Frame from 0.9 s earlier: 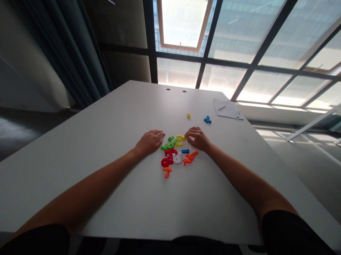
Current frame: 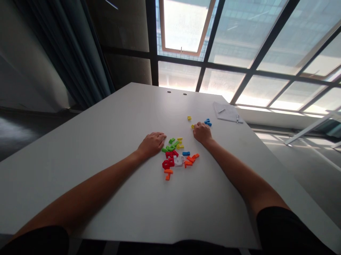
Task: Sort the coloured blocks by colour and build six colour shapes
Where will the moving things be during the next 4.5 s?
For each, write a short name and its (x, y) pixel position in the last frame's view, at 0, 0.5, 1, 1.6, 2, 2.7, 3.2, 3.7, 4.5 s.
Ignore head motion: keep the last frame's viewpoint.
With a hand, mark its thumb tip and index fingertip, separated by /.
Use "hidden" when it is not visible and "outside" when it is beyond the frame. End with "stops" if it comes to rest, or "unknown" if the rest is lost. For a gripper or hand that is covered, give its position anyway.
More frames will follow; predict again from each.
yellow block: (193, 127) (194, 119) stops
yellow block: (180, 140) (180, 140) (180, 140) (180, 140) (183, 132) (186, 127) (191, 126) (190, 121) (188, 121)
right hand: (195, 128)/(195, 128) (195, 121)/(196, 120) (193, 121)/(193, 120) (186, 136)/(181, 137) (187, 135)/(182, 131) (189, 132)/(188, 126) (192, 132)/(192, 124) (191, 128)/(189, 123) (192, 124)/(190, 123)

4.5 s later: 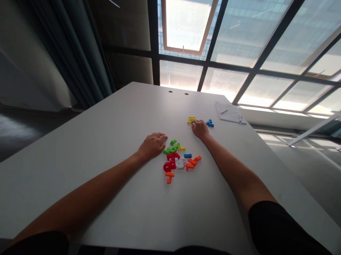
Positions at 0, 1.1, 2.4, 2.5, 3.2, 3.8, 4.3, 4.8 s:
yellow block: (182, 148) (182, 148) (196, 128) (197, 128) (198, 124) (196, 120) stops
right hand: (193, 125)/(191, 124) (186, 140)/(182, 141) (196, 133)/(194, 130) (196, 133)/(194, 127) (198, 127)/(196, 126) (196, 124)/(194, 121) (196, 128)/(192, 127) (187, 147)/(182, 147)

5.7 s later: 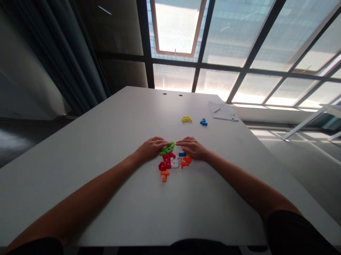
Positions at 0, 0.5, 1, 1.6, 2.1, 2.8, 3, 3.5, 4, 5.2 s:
green block: (169, 145) (171, 144) (167, 136) stops
green block: (173, 145) (176, 142) (178, 134) (170, 132) (168, 133) (169, 133) (169, 133) (169, 133) (169, 133) hidden
green block: (168, 150) (168, 150) (168, 150) (168, 150) (168, 150) (171, 146) (176, 137) (172, 135) stops
green block: (162, 153) (162, 153) (162, 153) (162, 153) (162, 153) (162, 153) (162, 153) (162, 153) (163, 152) (163, 135)
left hand: (164, 147)/(171, 144) (164, 147)/(171, 144) (162, 142)/(167, 134) (164, 142)/(168, 133) (164, 142)/(168, 131) (162, 143)/(165, 143) (162, 143)/(164, 143) (165, 146)/(164, 147) (167, 154)/(168, 147) (162, 137)/(163, 133)
right hand: (181, 148)/(174, 146) (181, 143)/(175, 145) (180, 140)/(177, 134) (174, 140)/(168, 132) (175, 139)/(168, 134) (172, 147)/(172, 147) (178, 137)/(176, 137) (176, 139)/(173, 136) stops

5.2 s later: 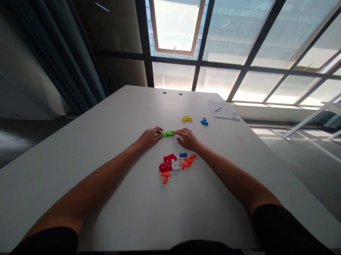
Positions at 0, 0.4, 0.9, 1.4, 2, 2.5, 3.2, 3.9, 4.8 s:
red block: (173, 157) (173, 157) (173, 157) (173, 157) (174, 157) (183, 133) (171, 124) (167, 120) (167, 120)
red block: (166, 159) (166, 159) (166, 159) (166, 159) (166, 159) (166, 159) (166, 159) (166, 159) (151, 128)
left hand: (162, 137)/(163, 133) (165, 137)/(164, 134) (166, 136)/(165, 136) (165, 137)/(167, 133) (161, 135)/(164, 132) (161, 134)/(164, 134) (159, 133)/(162, 132) (167, 148)/(170, 145) (153, 128)/(152, 127)
right hand: (177, 138)/(172, 135) (177, 139)/(172, 135) (177, 139)/(172, 135) (177, 139)/(172, 132) (174, 156)/(172, 157) (185, 132)/(184, 131) (177, 128)/(170, 123) (178, 126)/(172, 121) (178, 130)/(173, 130)

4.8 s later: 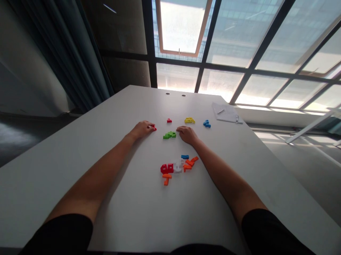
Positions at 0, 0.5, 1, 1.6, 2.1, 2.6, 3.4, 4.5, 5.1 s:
red block: (153, 128) (162, 120) (167, 120) stops
red block: (170, 168) (170, 168) (170, 168) (170, 166) (172, 149) (185, 130) (174, 120) stops
rounded red block: (164, 169) (164, 169) (164, 169) (164, 169) (164, 169) (164, 169) (164, 169) (165, 156) (175, 119)
left hand: (155, 129)/(155, 127) (162, 120)/(163, 119) (162, 125)/(164, 119) (158, 133)/(162, 131) stops
right hand: (181, 132)/(175, 131) (180, 132)/(175, 132) (180, 131)/(174, 130) (168, 171)/(168, 168) (173, 151)/(168, 146) (186, 124)/(188, 130) (177, 123)/(174, 123) (167, 159)/(162, 161) (175, 122)/(173, 120)

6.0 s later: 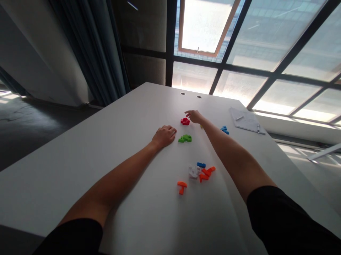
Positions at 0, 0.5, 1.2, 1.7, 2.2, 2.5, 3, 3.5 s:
white block: (198, 169) (198, 169) (201, 170) (207, 164) (230, 145) (230, 144) (234, 146) (234, 146)
white block: (193, 172) (193, 172) (193, 172) (193, 172) (193, 172) (193, 172) (194, 171) (208, 160)
blue bar block: (201, 165) (201, 165) (210, 173) (211, 178) stops
right hand: (192, 119)/(185, 114) (196, 155)/(190, 157) (205, 173)/(200, 169) (210, 166)/(204, 165) (233, 146)/(229, 144) (229, 148)/(225, 145) (202, 180)/(195, 172) (211, 161)/(206, 161)

